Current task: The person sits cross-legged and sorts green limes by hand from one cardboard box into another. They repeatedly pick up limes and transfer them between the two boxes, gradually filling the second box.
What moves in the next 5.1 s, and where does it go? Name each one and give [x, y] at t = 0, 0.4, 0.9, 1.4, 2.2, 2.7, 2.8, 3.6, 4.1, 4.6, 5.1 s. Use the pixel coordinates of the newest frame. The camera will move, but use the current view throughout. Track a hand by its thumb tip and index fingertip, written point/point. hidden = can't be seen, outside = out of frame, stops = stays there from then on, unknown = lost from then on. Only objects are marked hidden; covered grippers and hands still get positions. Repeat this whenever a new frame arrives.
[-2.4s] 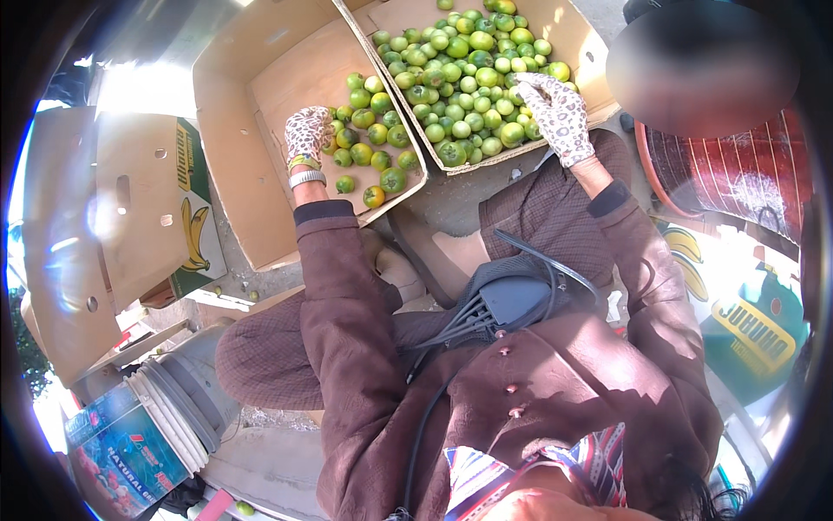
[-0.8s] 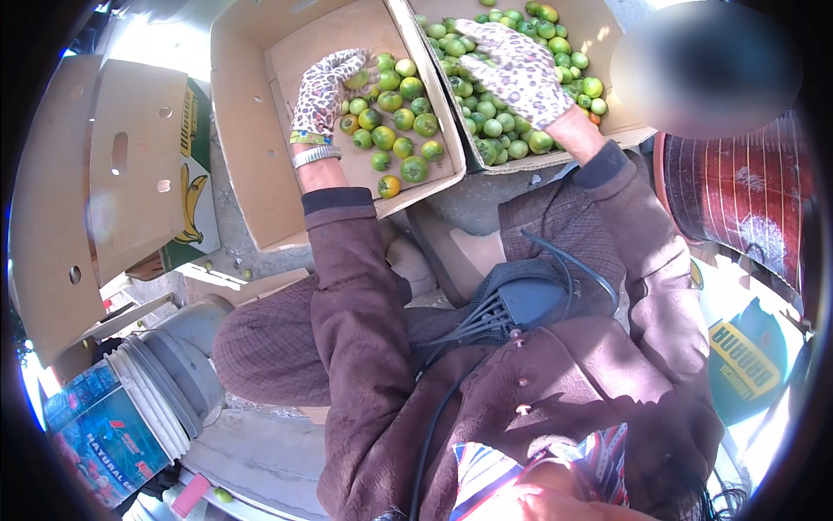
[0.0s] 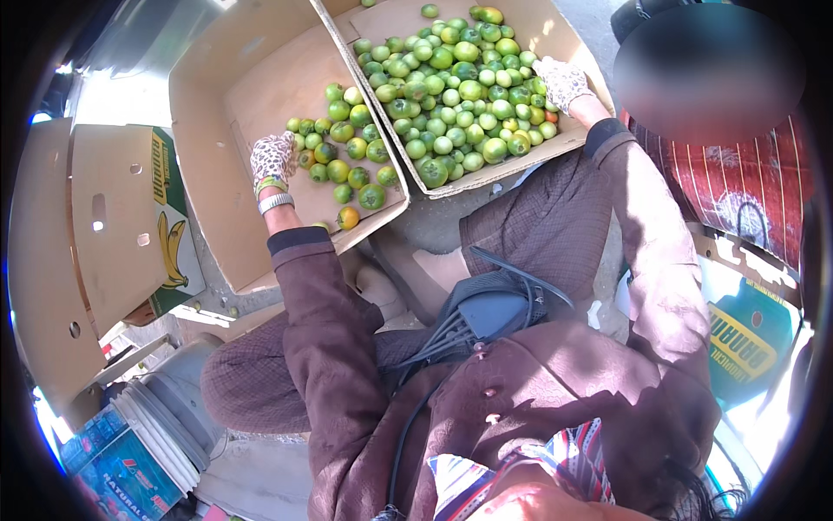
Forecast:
left hand: [280, 145]/[282, 155] [271, 119]/[272, 117] [311, 104]/[320, 81] [309, 165]/[297, 165] [294, 162]/[292, 173] [274, 125]/[272, 124] [274, 123]/[272, 122] [294, 96]/[306, 81] [279, 142]/[276, 137] [290, 162]/[280, 166] [278, 133]/[270, 132]
right hand: [535, 77]/[530, 71] [542, 86]/[532, 74] [344, 82]/[330, 49] [484, 81]/[476, 66] [492, 64]/[490, 53] [501, 103]/[506, 88] [493, 111]/[501, 90] [394, 59]/[392, 27] [451, 69]/[445, 48] [529, 60]/[529, 53] [548, 97]/[545, 93]

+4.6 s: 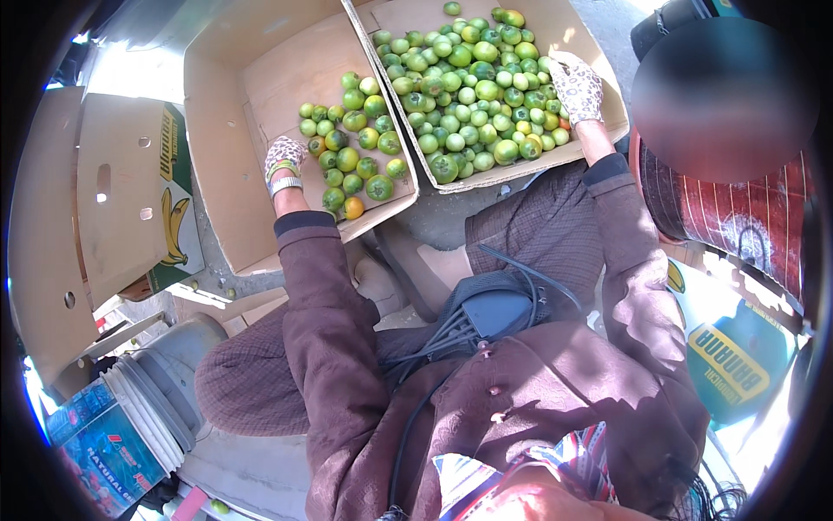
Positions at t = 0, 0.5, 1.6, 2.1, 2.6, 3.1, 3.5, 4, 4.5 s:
left hand: [302, 145]/[291, 148] [292, 115]/[284, 114] [293, 131]/[290, 133] [283, 118]/[271, 121] [286, 83]/[288, 76] [305, 70]/[307, 61] [302, 65]/[324, 45] [298, 148]/[292, 152] [284, 125]/[276, 127]
right hand: [551, 65]/[551, 58] [565, 104]/[563, 99] [442, 64]/[435, 50] [457, 43]/[453, 33] [500, 58]/[503, 50] [480, 91]/[494, 74] [363, 63]/[351, 29] [474, 31]/[472, 22] [521, 8]/outside

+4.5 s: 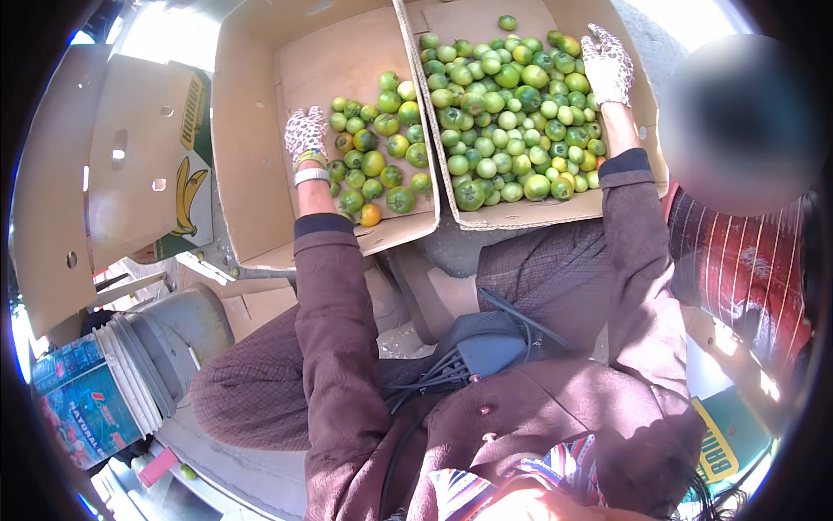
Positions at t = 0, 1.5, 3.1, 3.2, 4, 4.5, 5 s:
green lime: hidden hidden [449, 48] [358, 66] hidden hidden hidden
left hand: [315, 116]/[307, 115] [317, 102]/[307, 94] [314, 67]/[336, 56] [321, 67]/[348, 50] [313, 153]/[308, 155] [278, 97]/[267, 99] [298, 83]/[296, 78]
right hand: [579, 37]/[585, 24] [488, 73]/[484, 45] [467, 56]/[462, 22] [373, 76]/[350, 51] [506, 85]/[502, 69] [571, 84]/[567, 74] [564, 108]/[563, 102]

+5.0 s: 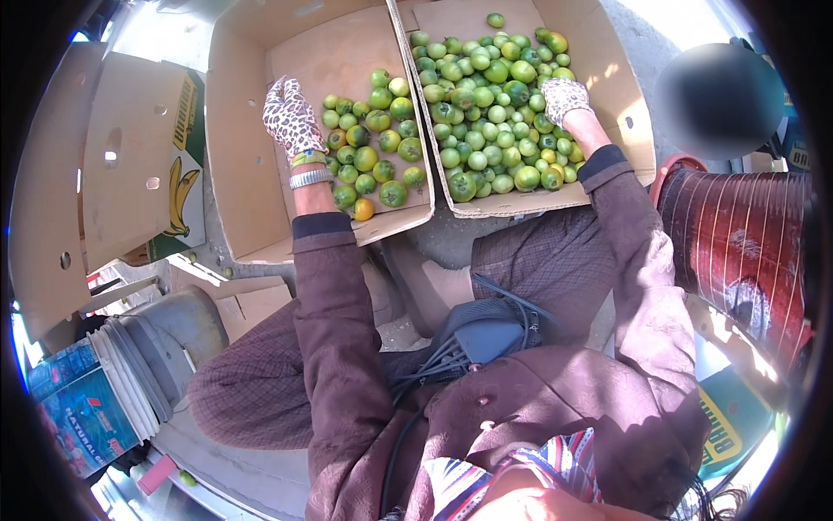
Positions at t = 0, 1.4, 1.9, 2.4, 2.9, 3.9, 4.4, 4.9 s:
left hand: [290, 82]/[288, 77] [365, 116]/[368, 112] [350, 91]/[353, 87] [363, 75]/[379, 60] [359, 108]/[354, 103] [346, 78]/[355, 73] [362, 80]/[373, 72] [339, 96]/[333, 89]
right hand: [550, 102]/[549, 96] [572, 98]/[570, 90] [556, 105]/[560, 96] [385, 78]/[376, 49] [586, 100]/[581, 87] [539, 65]/[542, 44] [440, 82]/[442, 49] [561, 101]/[560, 88]

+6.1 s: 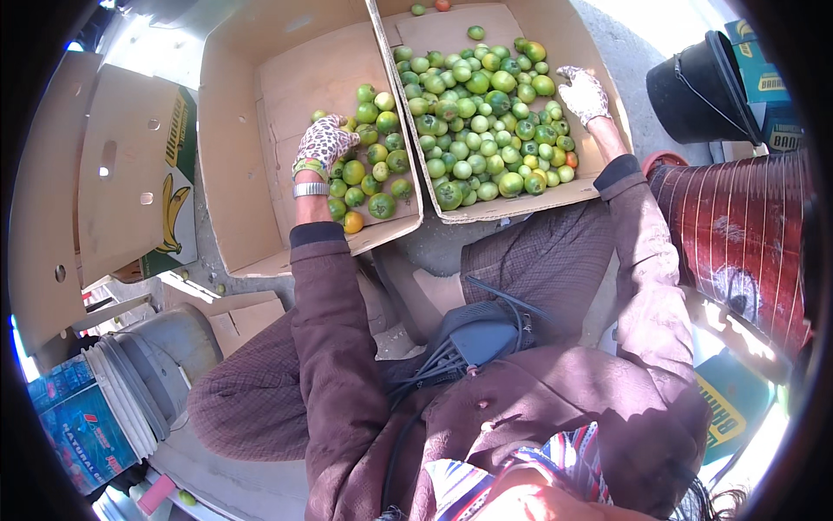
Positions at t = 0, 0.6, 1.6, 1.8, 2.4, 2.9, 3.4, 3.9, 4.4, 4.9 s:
green lime with a yellow patch: hidden hidden hidden hidden hidden hidden hidden [496, 29] [322, 99] [324, 98]
left hand: [352, 135]/[343, 120] [331, 113]/[325, 107] [356, 108]/[362, 104] [335, 101]/[344, 98] [350, 88]/[361, 77] [372, 104]/[370, 95] [340, 99]/[345, 94] [309, 81]/[324, 71] [334, 95]/[326, 82] [346, 113]/[339, 94]
right hand: [559, 84]/[554, 69] [551, 106]/[547, 100] [550, 92]/[547, 80] [526, 105]/[526, 94] [464, 68]/[464, 45] [501, 55]/[498, 38] [522, 73]/[508, 54] [490, 47]/[500, 17] [396, 80]/[386, 49] [471, 89]/[467, 74]

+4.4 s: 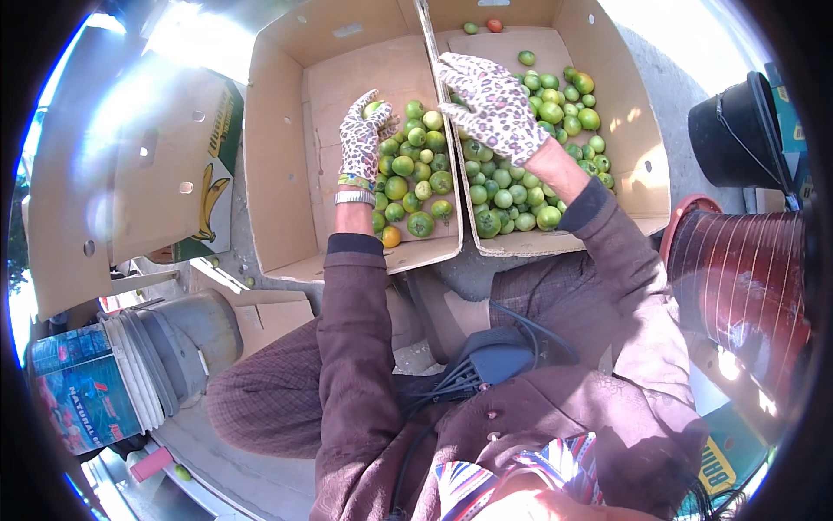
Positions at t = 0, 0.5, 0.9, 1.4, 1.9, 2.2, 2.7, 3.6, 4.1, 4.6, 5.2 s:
yellow-green lime: hidden hidden hidden hidden hidden hidden [462, 69] [374, 88] stops
left hand: [387, 108]/[379, 93] [396, 125]/[390, 105] [413, 92]/[395, 80] [452, 105]/[431, 85] [464, 106]/[439, 84] [467, 102]/[435, 79] [480, 80]/[461, 47] [376, 92]/[374, 88] [468, 81]/[458, 59] [463, 70]/[447, 42] [397, 113]/[389, 108]
right hand: [451, 103]/[443, 70] [521, 117]/[518, 102] [578, 75]/[587, 53] [623, 82]/[635, 71] [550, 119]/[542, 96] [544, 107]/[553, 88] [501, 98]/[502, 58] [547, 117]/[539, 99] [540, 133]/[535, 117] [482, 95]/[478, 55] [523, 130]/[513, 108]

